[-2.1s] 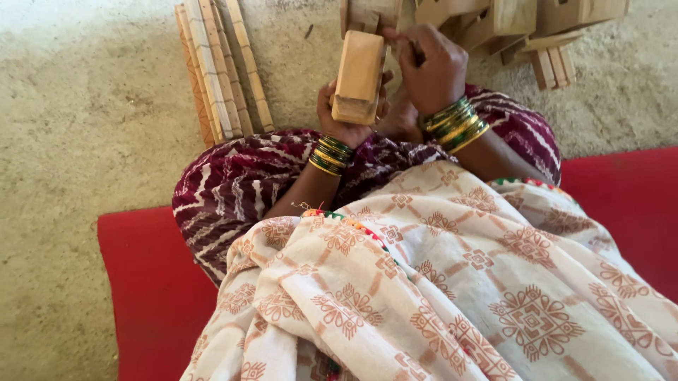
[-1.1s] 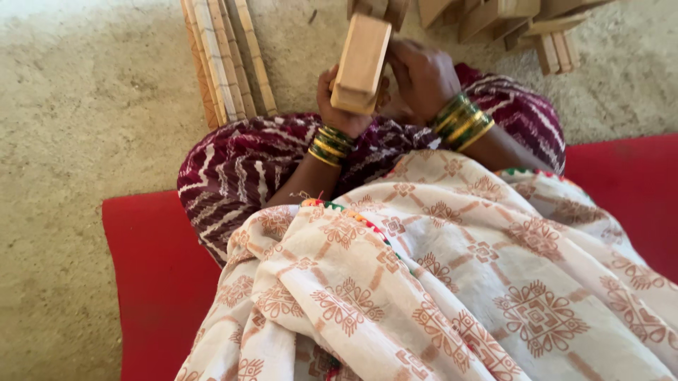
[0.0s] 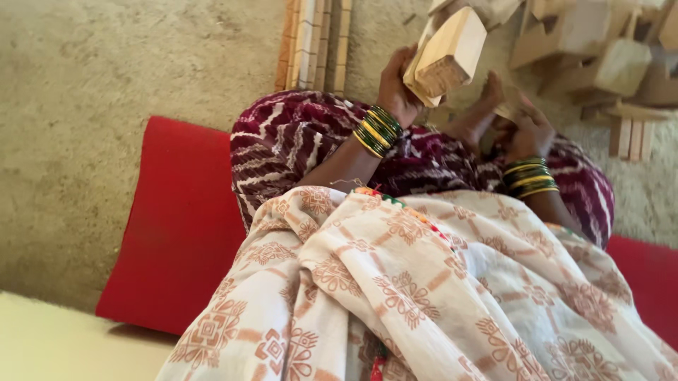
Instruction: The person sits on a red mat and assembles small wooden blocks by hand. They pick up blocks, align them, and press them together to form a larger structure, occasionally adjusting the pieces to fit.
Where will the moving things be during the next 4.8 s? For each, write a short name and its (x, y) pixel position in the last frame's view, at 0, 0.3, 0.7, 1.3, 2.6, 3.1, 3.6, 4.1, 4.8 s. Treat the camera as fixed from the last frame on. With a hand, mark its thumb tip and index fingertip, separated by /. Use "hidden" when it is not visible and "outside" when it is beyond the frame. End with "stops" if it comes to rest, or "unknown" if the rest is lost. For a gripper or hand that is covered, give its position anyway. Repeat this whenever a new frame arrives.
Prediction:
wooden toy vehicle: (453, 44) (339, 1) outside (223, 14) stops
wooden toy vehicle: hidden hidden hidden hidden hidden hidden hidden (418, 70) (405, 61)
small sandpaper piece: (506, 110) (480, 112) (469, 120) (453, 129) hidden hidden hidden (437, 46) (446, 99)
left hand: (407, 50)/(430, 48) outside (186, 29)/(225, 14) (153, 68)/(185, 69) (364, 117)/(354, 104) (374, 125)/(376, 118) (395, 130)/(396, 119) (406, 100)/(398, 88) (437, 107)/(432, 69)
right hand: (517, 110)/(517, 92) (493, 109)/(487, 102) (481, 119)/(474, 114) (462, 130)/(454, 123) (621, 92)/(621, 93) outside unknown

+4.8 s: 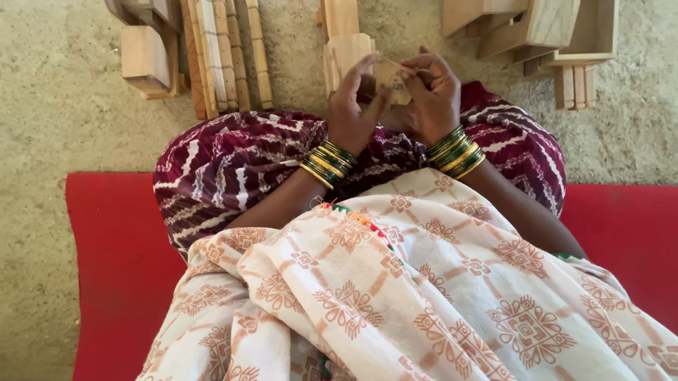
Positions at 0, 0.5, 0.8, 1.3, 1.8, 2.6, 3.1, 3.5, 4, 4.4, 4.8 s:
wooden toy vehicle: (345, 51) (347, 40) (347, 44) (359, 39) (365, 48) (367, 48) (376, 50) (369, 56) (378, 51) (380, 48) (374, 36)
small sandpaper piece: (392, 78) (356, 58) (352, 57) (361, 57) (374, 68) (364, 51) hidden hidden hidden hidden hidden
left hand: (385, 89)/(372, 54) (339, 71)/(323, 46) (345, 69)/(333, 55) (334, 56)/(334, 38) (338, 53)/(346, 40) (329, 46)/(368, 55) (339, 44)/(363, 41) (336, 45)/(374, 52) (340, 48)/(358, 41) (336, 44)/(364, 34) (340, 45)/(367, 41)
right hand: (406, 70)/(405, 63) (372, 61)/(373, 53) (366, 88)/(353, 56) (363, 99)/(352, 63) (368, 85)/(365, 78) (366, 75)/(360, 65) (387, 70)/(383, 69) (392, 60)/(385, 48) (389, 79)/(378, 59) (378, 90)/(369, 75) (381, 77)/(376, 58)

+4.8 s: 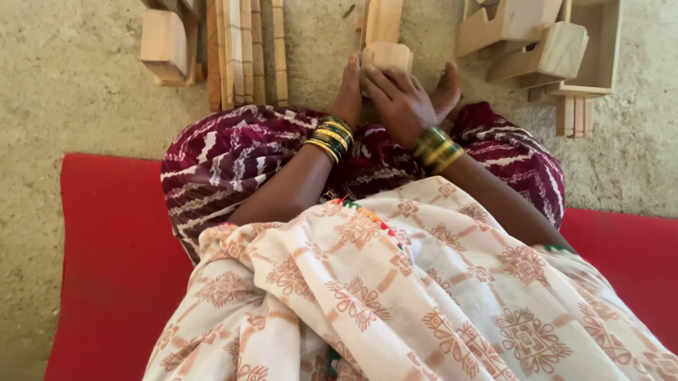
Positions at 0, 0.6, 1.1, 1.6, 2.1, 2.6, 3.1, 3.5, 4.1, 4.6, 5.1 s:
left hand: (352, 56)/(376, 55) (364, 64)/(366, 53) (360, 60)/(371, 62) (368, 52)/(368, 39) (369, 58)/(377, 57) (363, 59)/(377, 62) (359, 58)/(374, 59) (360, 59)/(373, 57) (362, 58)/(376, 59) (358, 56)/(375, 58) (358, 61)/(373, 63)
right hand: (389, 91)/(385, 71) (409, 91)/(399, 75) (399, 101)/(394, 77) (391, 73)/(378, 54) (413, 80)/(405, 69) (403, 68)/(398, 54) (393, 84)/(385, 67) (402, 91)/(402, 77) (402, 67)/(394, 51) (388, 87)/(378, 73) (397, 99)/(397, 76)

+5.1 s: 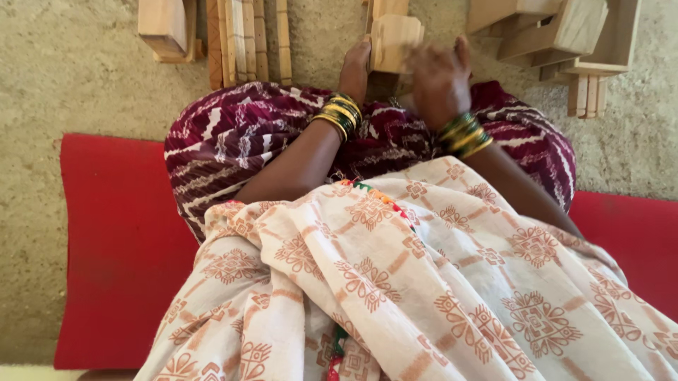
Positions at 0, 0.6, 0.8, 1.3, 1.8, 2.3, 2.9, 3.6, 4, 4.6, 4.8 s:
wooden toy vehicle: (393, 34) (388, 27) (390, 35) (392, 31) (393, 26) (395, 39) (394, 29) (411, 32) (408, 29) (412, 23) (419, 27)
small sandpaper piece: hidden hidden hidden hidden hidden (435, 57) (428, 70) (434, 69) hidden hidden hidden
left hand: (365, 36)/(380, 38) (363, 34)/(382, 40) (367, 36)/(381, 39) (362, 35)/(378, 35) (371, 34)/(379, 34) (363, 45)/(376, 26) (381, 49)/(372, 33) (398, 54)/(378, 9) (399, 47)/(373, 11) (396, 45)/(379, 14) (403, 48)/(386, 15)
right hand: (405, 77)/(405, 52) (395, 48)/(383, 35) (412, 45)/(399, 28) (418, 55)/(412, 45) (408, 56)/(397, 49) (440, 62)/(435, 59) (435, 72)/(433, 65) (446, 53)/(447, 50) (446, 50)/(440, 41) (412, 65)/(409, 53) (416, 70)/(419, 54)

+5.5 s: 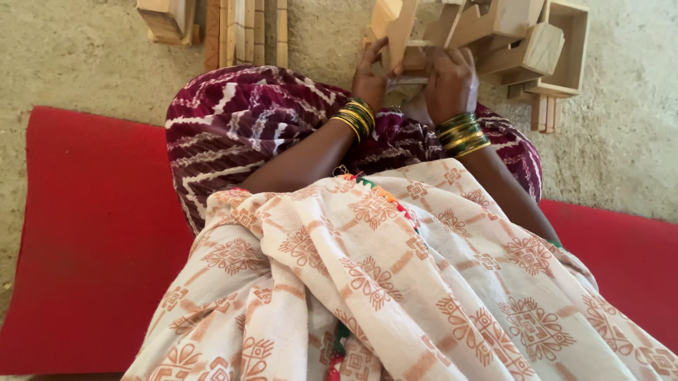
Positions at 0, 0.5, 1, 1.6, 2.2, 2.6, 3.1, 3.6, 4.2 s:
wooden toy vehicle: (414, 34) (403, 20) (397, 17) (408, 17) (409, 26) (403, 30) (403, 29) (393, 32) (386, 42)
small sandpaper piece: hidden hidden hidden hidden hidden hidden hidden (373, 48) (394, 32)
left hand: (401, 67)/(387, 33) (390, 60)/(376, 23) (380, 50)/(369, 19) (391, 45)/(378, 18) (393, 53)/(383, 15) (385, 56)/(379, 19) (385, 59)/(381, 23) (374, 65)/(375, 28) (368, 73)/(372, 31)
right hand: (436, 62)/(426, 54) (403, 57)/(399, 46) (406, 47)/(392, 38) (421, 52)/(421, 45) (424, 80)/(423, 70) (427, 46)/(428, 37) (434, 10)/(422, 9) (387, 48)/(381, 40) (401, 54)/(402, 53)

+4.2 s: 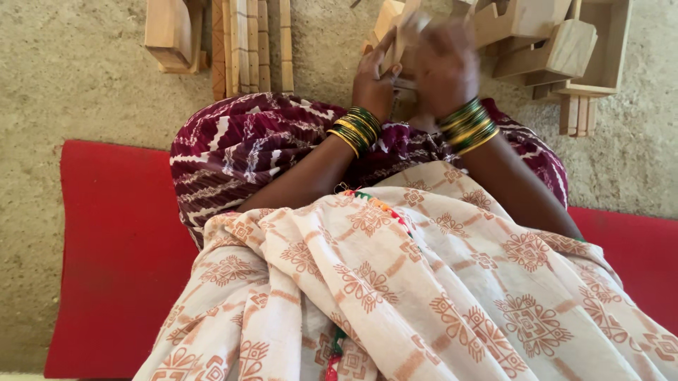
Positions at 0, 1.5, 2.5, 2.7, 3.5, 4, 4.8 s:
wooden toy vehicle: (408, 37) (390, 61) (380, 64) (373, 61) (380, 66) stops
small sandpaper piece: (416, 25) hidden (399, 35) (361, 53) (376, 63) (394, 68) (386, 48)
left hand: (389, 71)/(393, 26) (355, 58)/(354, 46) (334, 58)/(358, 64) (330, 59)/(354, 64) (332, 60)/(357, 68) (330, 62)/(352, 69) (336, 60)/(351, 71)
right hand: (425, 49)/(425, 47) (458, 47)/(450, 32) (404, 40)/(387, 29) (378, 62)/(359, 53) (388, 71)/(372, 63) (412, 77)/(393, 65) (396, 43)/(379, 37)

